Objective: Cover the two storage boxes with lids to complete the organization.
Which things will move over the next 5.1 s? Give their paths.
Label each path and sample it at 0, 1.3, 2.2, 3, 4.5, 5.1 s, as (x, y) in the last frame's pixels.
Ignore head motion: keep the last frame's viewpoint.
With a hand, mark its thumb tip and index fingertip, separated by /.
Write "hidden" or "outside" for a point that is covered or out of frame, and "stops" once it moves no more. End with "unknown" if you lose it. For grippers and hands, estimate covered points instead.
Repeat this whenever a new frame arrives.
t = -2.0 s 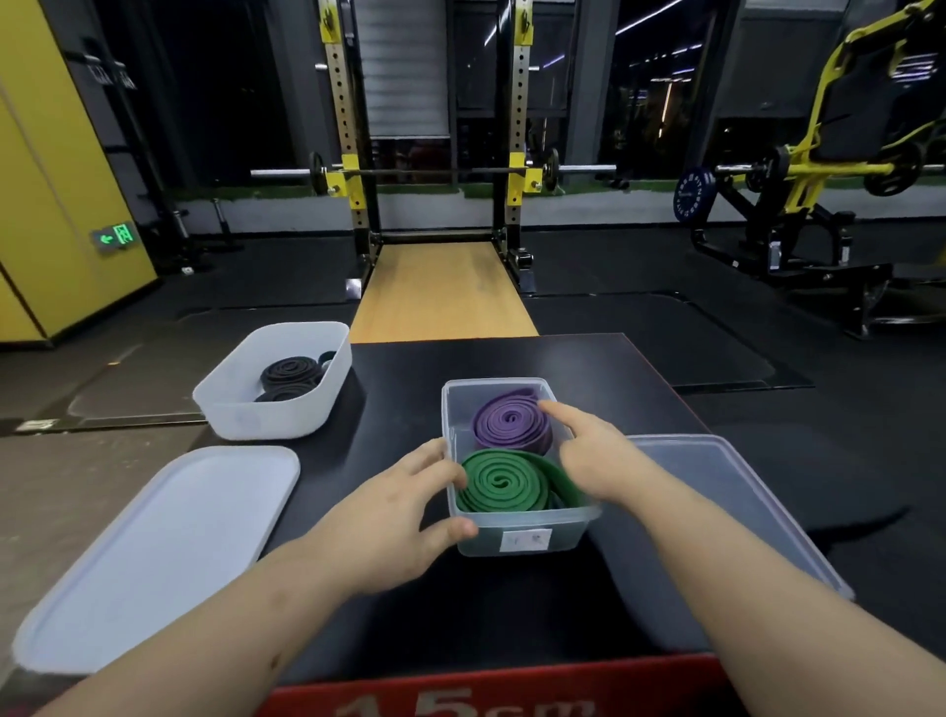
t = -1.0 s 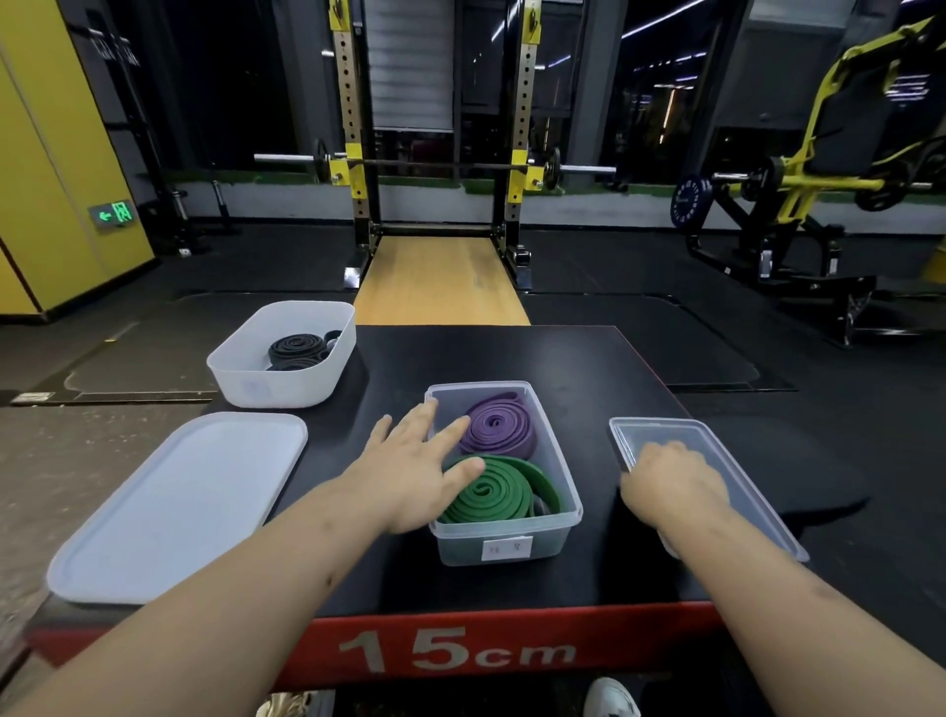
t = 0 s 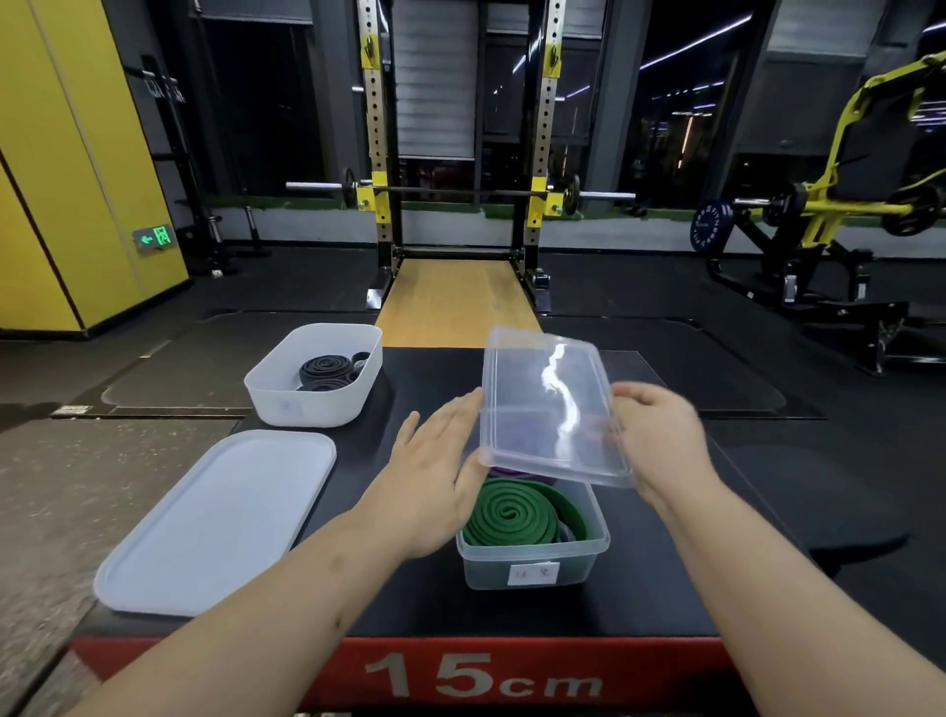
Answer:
transparent lid: (551, 407) (519, 475) (519, 475) (523, 477) (523, 476) (515, 475)
left hand: (487, 442)/(485, 385) (467, 506)/(460, 477) (471, 489)/(463, 467) (501, 434)/(475, 425) (498, 447)/(483, 410) (502, 479)/(494, 433)
right hand: (623, 407)/(604, 393) (580, 475)/(568, 454) (551, 470)/(553, 442) (536, 430)/(536, 416) (528, 444)/(526, 406) (533, 469)/(518, 426)

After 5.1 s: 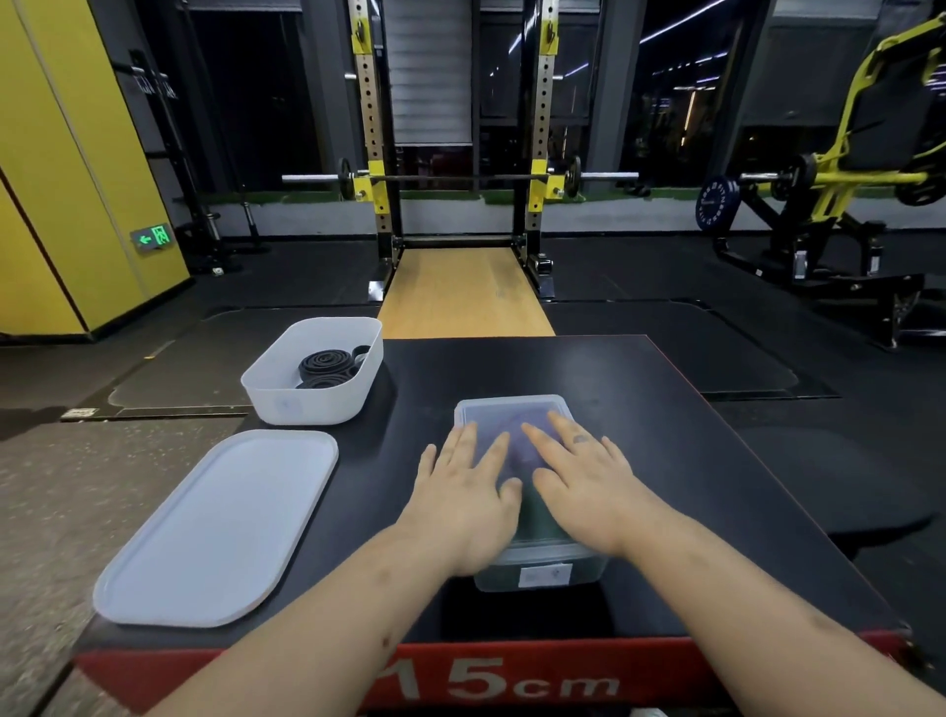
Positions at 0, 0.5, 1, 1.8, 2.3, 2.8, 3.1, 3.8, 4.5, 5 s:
transparent storage box: (528, 500) (528, 500) (528, 500) (528, 500) (528, 500) (528, 500) (528, 500) (528, 500) (532, 502) (539, 480)
left hand: (510, 476)/(501, 427) (506, 470)/(498, 427) (514, 487)/(498, 435) (512, 466)/(484, 419) (509, 440)/(490, 400) (506, 429)/(497, 393) (500, 429)/(487, 391) (509, 473)/(493, 426) (519, 508)/(496, 445) (534, 494)/(506, 436)
right hand: (542, 464)/(525, 420) (550, 470)/(536, 420) (547, 484)/(534, 429) (539, 464)/(538, 419) (534, 435)/(533, 396) (523, 429)/(513, 392) (537, 427)/(523, 388) (551, 469)/(534, 419) (540, 514)/(541, 445) (553, 494)/(563, 440)

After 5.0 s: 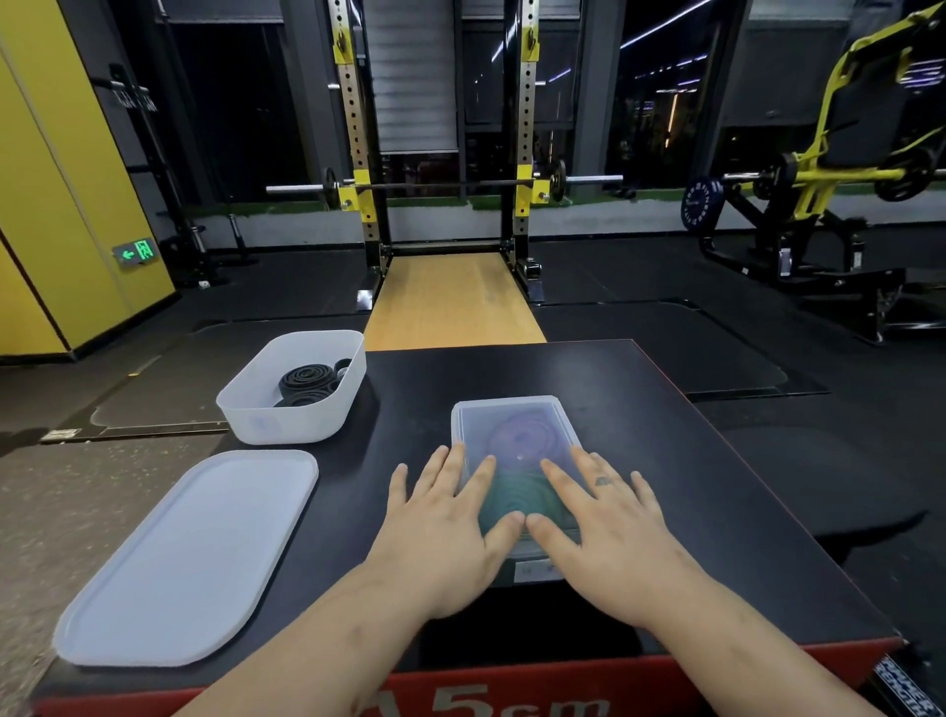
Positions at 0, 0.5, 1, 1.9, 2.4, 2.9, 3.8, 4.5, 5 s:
transparent storage box: (523, 494) (575, 436) (602, 396) (608, 380) stops
transparent lid: (520, 469) (572, 418) (599, 379) (607, 362) stops
white storage box: (294, 389) (294, 389) (294, 389) (294, 389) (294, 389) (303, 382) (375, 395) (435, 453) (462, 527)
left hand: (515, 510)/(488, 449) (576, 438)/(547, 399) (608, 389)/(580, 360) (583, 358)/(566, 330) (407, 353)/(401, 329) (286, 382)/(272, 359) (372, 407)/(349, 377) (438, 481)/(405, 431) (473, 554)/(433, 485)
right hand: (535, 510)/(545, 452) (590, 440)/(598, 403) (619, 391)/(625, 362) (604, 366)/(604, 338) (425, 357)/(426, 326) (292, 388)/(312, 359) (405, 412)/(418, 376) (488, 479)/(490, 424) (531, 548)/(525, 474)

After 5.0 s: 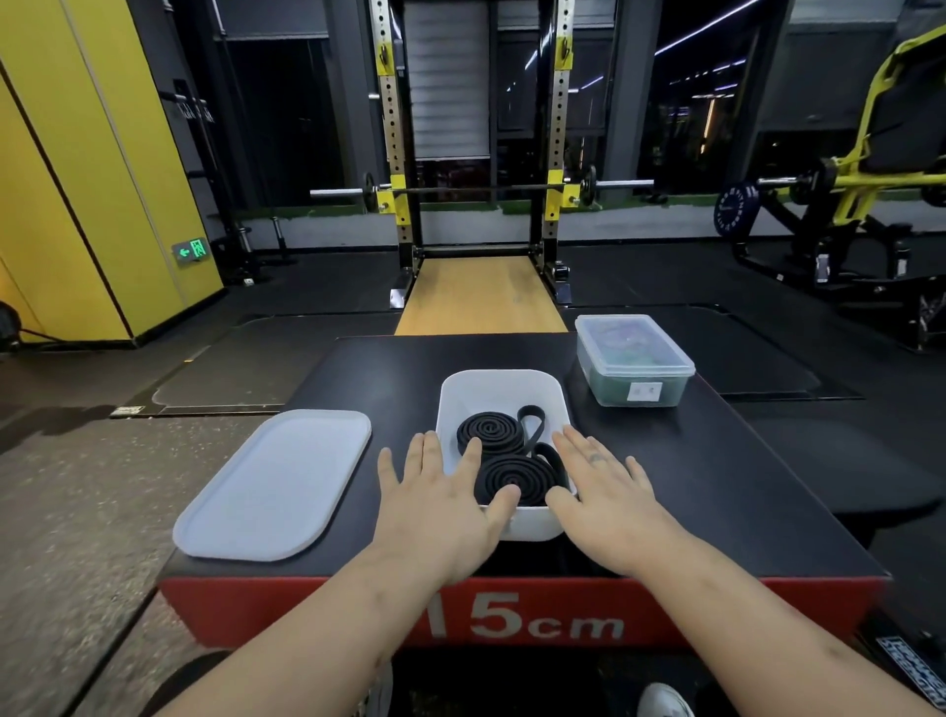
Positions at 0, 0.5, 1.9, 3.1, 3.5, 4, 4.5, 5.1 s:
white storage box: (504, 454) (503, 457) (503, 482) stops
white lid: (278, 482) (278, 482) (374, 358) (494, 427) (497, 435) (505, 439) stops
left hand: (510, 483)/(475, 433) (447, 438)/(420, 407) (358, 394)/(360, 380) (426, 429)/(454, 423) (417, 441)/(420, 435) (435, 437)/(449, 442) (462, 433)/(454, 444) (480, 434)/(462, 419)
right hand: (559, 484)/(555, 428) (550, 461)/(541, 412) (521, 451)/(532, 402) (552, 452)/(558, 409) (556, 445)/(559, 402) (562, 463)/(567, 428) (562, 467)/(564, 436) (535, 453)/(535, 408)

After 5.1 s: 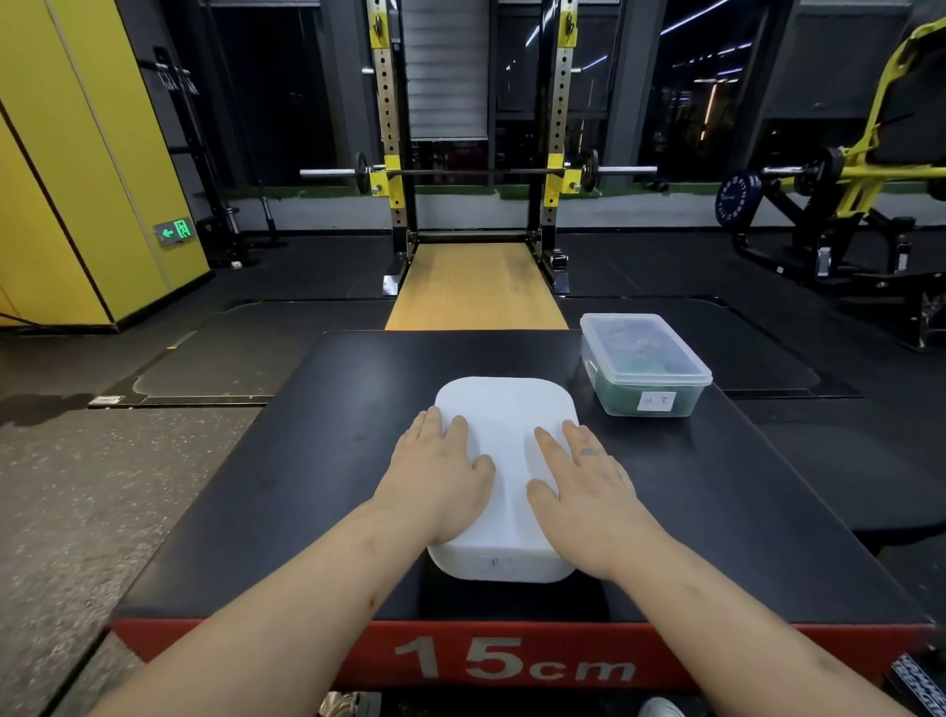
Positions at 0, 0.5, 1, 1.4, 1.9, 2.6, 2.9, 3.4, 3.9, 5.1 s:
left hand: (480, 452)/(459, 431) (476, 435)/(460, 409) (477, 430)/(466, 416) (478, 419)/(471, 383) (482, 408)/(482, 378) (496, 397)/(502, 369) (494, 400)/(501, 370) (491, 415)/(480, 382) (483, 430)/(475, 394) (489, 482)/(480, 435)
right hand: (541, 476)/(541, 422) (538, 443)/(541, 400) (539, 439)/(536, 405) (532, 426)/(535, 387) (526, 407)/(527, 376) (518, 400)/(510, 370) (518, 403)/(509, 373) (524, 415)/(526, 381) (529, 430)/(523, 392) (519, 478)/(525, 423)

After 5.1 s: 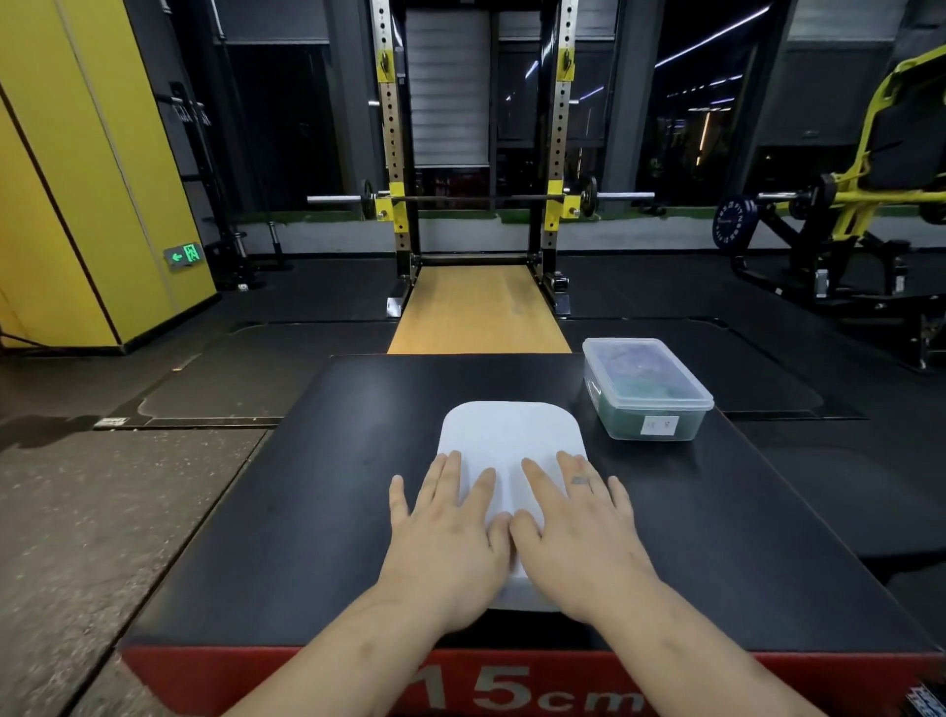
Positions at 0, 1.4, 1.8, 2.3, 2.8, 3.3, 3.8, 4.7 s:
left hand: (496, 508)/(486, 461) (494, 492)/(477, 445) (491, 460)/(474, 418) (491, 435)/(486, 410) (496, 427)/(498, 410) (494, 433)/(494, 404) (491, 449)/(485, 415) (499, 499)/(493, 457)
right hand: (525, 505)/(530, 450) (539, 486)/(541, 442) (531, 457)/(536, 416) (532, 438)/(530, 405) (522, 428)/(519, 398) (523, 432)/(520, 401) (533, 443)/(529, 408) (530, 509)/(530, 450)

